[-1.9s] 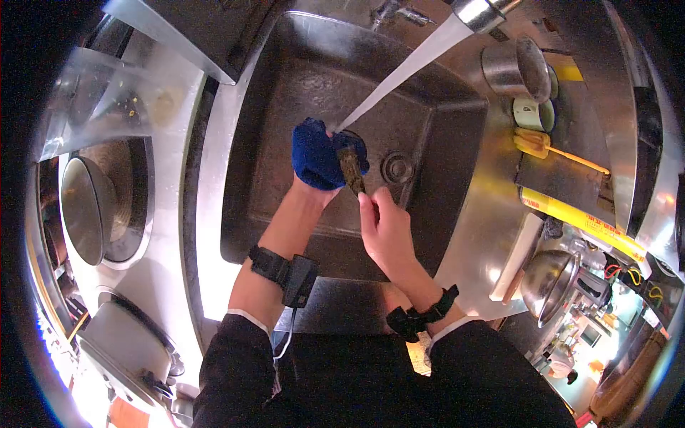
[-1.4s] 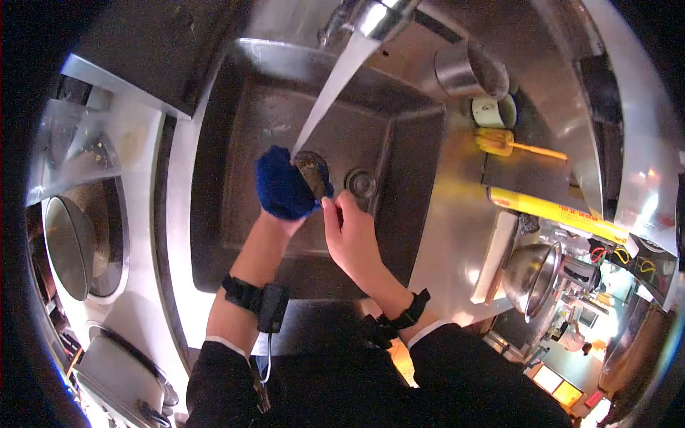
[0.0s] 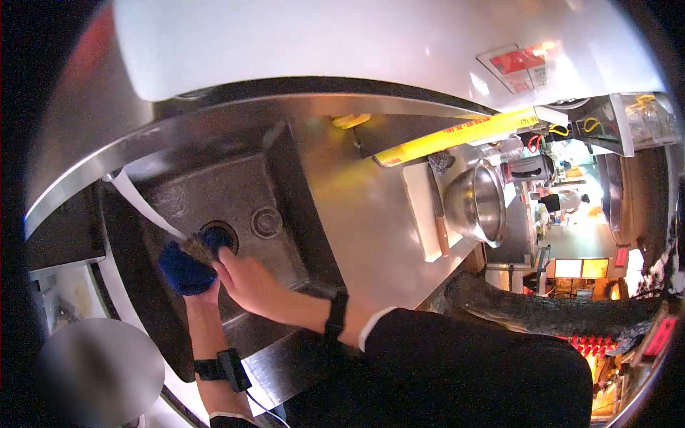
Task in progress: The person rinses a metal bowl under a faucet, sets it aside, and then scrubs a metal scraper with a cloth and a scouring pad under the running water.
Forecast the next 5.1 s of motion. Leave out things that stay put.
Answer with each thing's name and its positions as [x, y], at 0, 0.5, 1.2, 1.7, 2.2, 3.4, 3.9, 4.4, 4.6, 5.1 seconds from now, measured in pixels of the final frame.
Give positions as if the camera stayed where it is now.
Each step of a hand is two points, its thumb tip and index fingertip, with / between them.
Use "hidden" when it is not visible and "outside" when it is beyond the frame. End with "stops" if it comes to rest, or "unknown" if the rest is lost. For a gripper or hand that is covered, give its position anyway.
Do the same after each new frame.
blue cloth: [189, 267] [187, 268] [215, 250] [212, 254] [212, 257] [199, 262] [195, 263] [194, 264] [188, 266] [196, 261]
metal scraper with wooden handle: [205, 257] [205, 252] [211, 252] [202, 249] [205, 252] [208, 243] [197, 265] [187, 270] [205, 283] [200, 300]
steel wool scouring pad: [441, 162] [441, 162] [441, 162] [441, 159] [417, 182] [355, 180] stops
left hand: [174, 251]/[190, 239] [172, 251]/[189, 235] [200, 232]/[222, 220] [197, 235]/[216, 224] [198, 235]/[217, 225] [171, 252]/[190, 233] [179, 247]/[198, 234] [169, 256]/[188, 234] [169, 253]/[187, 236] [181, 246]/[198, 234]
right hand: [219, 268]/[227, 264] [215, 262]/[225, 258] [263, 261]/[264, 254] [438, 161]/[436, 166] [423, 194]/[418, 197] [212, 258]/[215, 236] [219, 291]/[213, 270] [209, 290]/[197, 274] [228, 296]/[214, 279] [228, 318]/[206, 298]

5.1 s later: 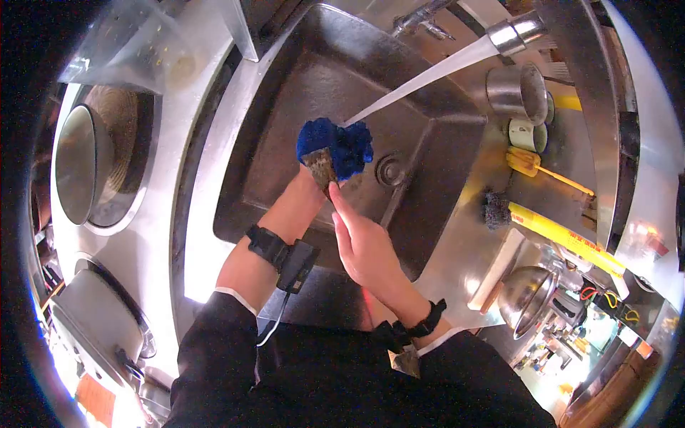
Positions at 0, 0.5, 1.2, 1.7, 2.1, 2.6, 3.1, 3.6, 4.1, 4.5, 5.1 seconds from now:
blue cloth: [335, 148] [329, 147] [333, 146] [335, 148] [343, 148] [334, 148] [339, 148] [339, 147] [323, 141] [297, 141] [297, 141]
metal scraper with wooden handle: [326, 182] [342, 177] [369, 185] [353, 189] [339, 161] [367, 174] [359, 205] [355, 187] [360, 136] [361, 151] [338, 166]
left hand: [335, 124]/[358, 130] [312, 123]/[340, 122] [337, 121]/[366, 125] [341, 117]/[375, 118] [347, 123]/[372, 121] [337, 117]/[367, 117] [346, 119]/[379, 123] [343, 116]/[378, 118] [318, 116]/[334, 116] [349, 150]/[349, 157] [334, 166]/[336, 177]
right hand: [338, 219]/[335, 187] [351, 212]/[350, 183] [373, 213]/[372, 187] [371, 198]/[352, 218] [358, 170]/[341, 190] [386, 195]/[373, 201] [366, 225]/[371, 209] [359, 211]/[367, 191] [362, 151]/[374, 142] [369, 170]/[368, 166] [494, 206]/[517, 201]

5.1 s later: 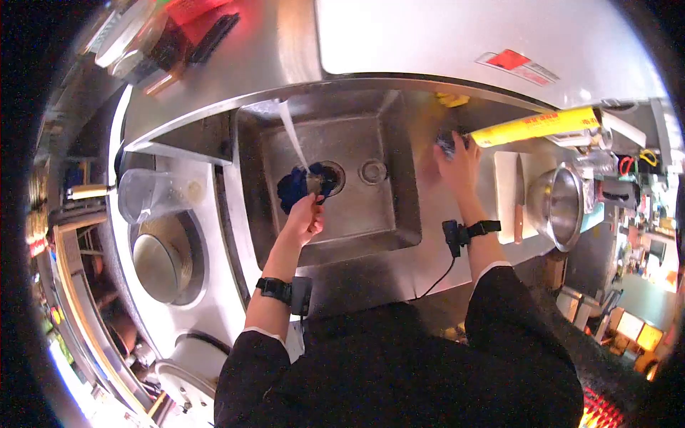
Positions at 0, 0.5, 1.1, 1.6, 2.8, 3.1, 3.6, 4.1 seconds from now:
metal scraper with wooden handle: [315, 193] [301, 175] [304, 156] [301, 152] [311, 179] [303, 173] [312, 175] [312, 172]
steel wool scouring pad: [451, 142] [415, 147] [342, 174] [320, 166] [323, 170] [320, 174] [327, 164] [327, 166]
left hand: [312, 195]/[318, 200] [306, 174]/[310, 177] [314, 151]/[319, 153] [306, 154]/[315, 155] [314, 183]/[320, 192] [306, 177]/[313, 187] [317, 180]/[321, 185] [317, 180]/[322, 187]
right hand: [442, 148]/[460, 131] [406, 148]/[416, 132] [327, 171]/[336, 158] [304, 165]/[307, 154] [309, 172]/[311, 162] [311, 170]/[312, 157] [316, 163]/[317, 150] [318, 161]/[318, 149]

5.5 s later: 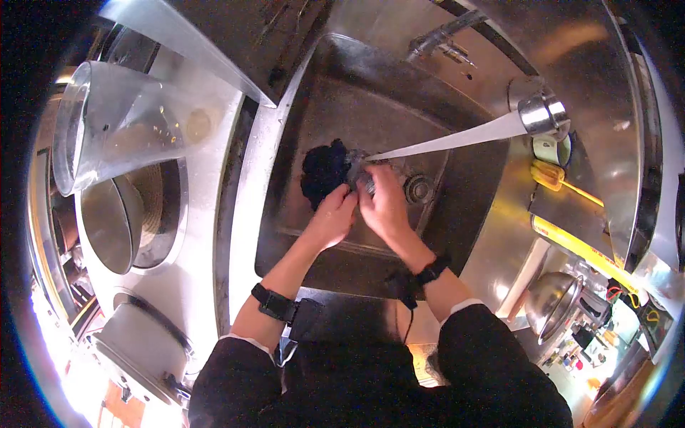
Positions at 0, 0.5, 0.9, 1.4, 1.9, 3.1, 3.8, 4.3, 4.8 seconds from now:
steel wool scouring pad: [366, 180] [364, 174] [365, 169] [367, 178] [370, 182] [375, 180] [383, 178] [384, 157] [382, 168]
right hand: [365, 178]/[372, 164] [363, 169]/[373, 155] [359, 173]/[368, 157] [364, 175]/[373, 162] [367, 178]/[375, 165] [373, 172]/[384, 159] [374, 180]/[385, 162] [370, 163]/[380, 151] [375, 167]/[385, 153]

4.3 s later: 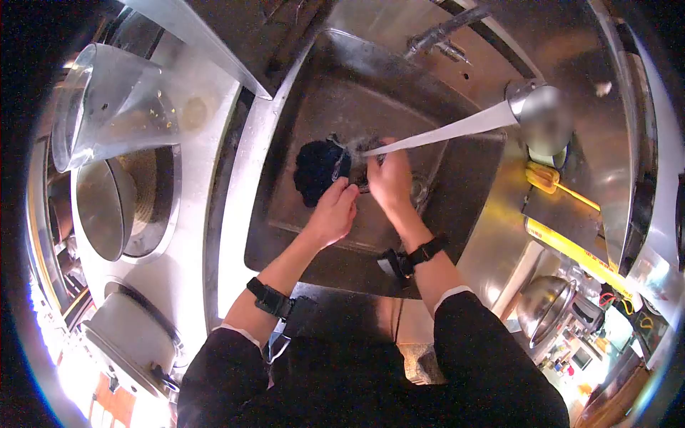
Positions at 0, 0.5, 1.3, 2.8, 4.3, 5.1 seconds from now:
metal scraper with wooden handle: [356, 173] [357, 173] [352, 172] [359, 160] [351, 174] [353, 169]
steel wool scouring pad: [378, 153] [375, 164] [369, 165] [403, 173] [360, 169] [376, 157]
left hand: [353, 188]/[352, 197] [353, 188]/[354, 198] [351, 185]/[351, 195] [350, 180]/[356, 196] [357, 190]/[347, 192] [349, 196]/[341, 189]
right hand: [364, 159]/[375, 148] [369, 163]/[379, 150] [363, 164]/[373, 150] [397, 165]/[409, 159] [357, 170]/[366, 156] [360, 165]/[368, 153]

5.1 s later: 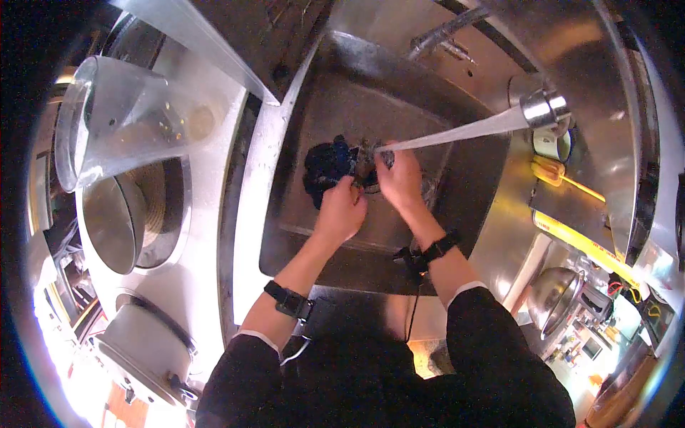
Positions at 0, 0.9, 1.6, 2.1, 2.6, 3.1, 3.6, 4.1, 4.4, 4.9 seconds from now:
metal scraper with wooden handle: [362, 170] [363, 168] [359, 166] [365, 119] [366, 123] [362, 123] [355, 124] [362, 129] [358, 123] [372, 131]
steel wool scouring pad: [384, 157] [381, 159] [377, 155] [413, 204] [418, 200] [405, 138] [401, 149] [425, 140] [427, 143] [446, 199]
left hand: [359, 197]/[351, 191] [357, 202]/[351, 192] [356, 196]/[347, 189] [376, 118]/[376, 128] [380, 115]/[379, 121] [378, 120]/[389, 124] [371, 123]/[387, 122] [374, 134]/[386, 136] [372, 127]/[389, 131] [375, 124]/[381, 131]
right hand: [369, 166]/[376, 154] [370, 164]/[378, 150] [364, 162]/[375, 152] [407, 193]/[417, 189] [413, 189]/[426, 181] [392, 140]/[404, 129] [389, 154]/[402, 127] [410, 141]/[425, 129] [421, 137]/[432, 130] [453, 187]/[450, 177]

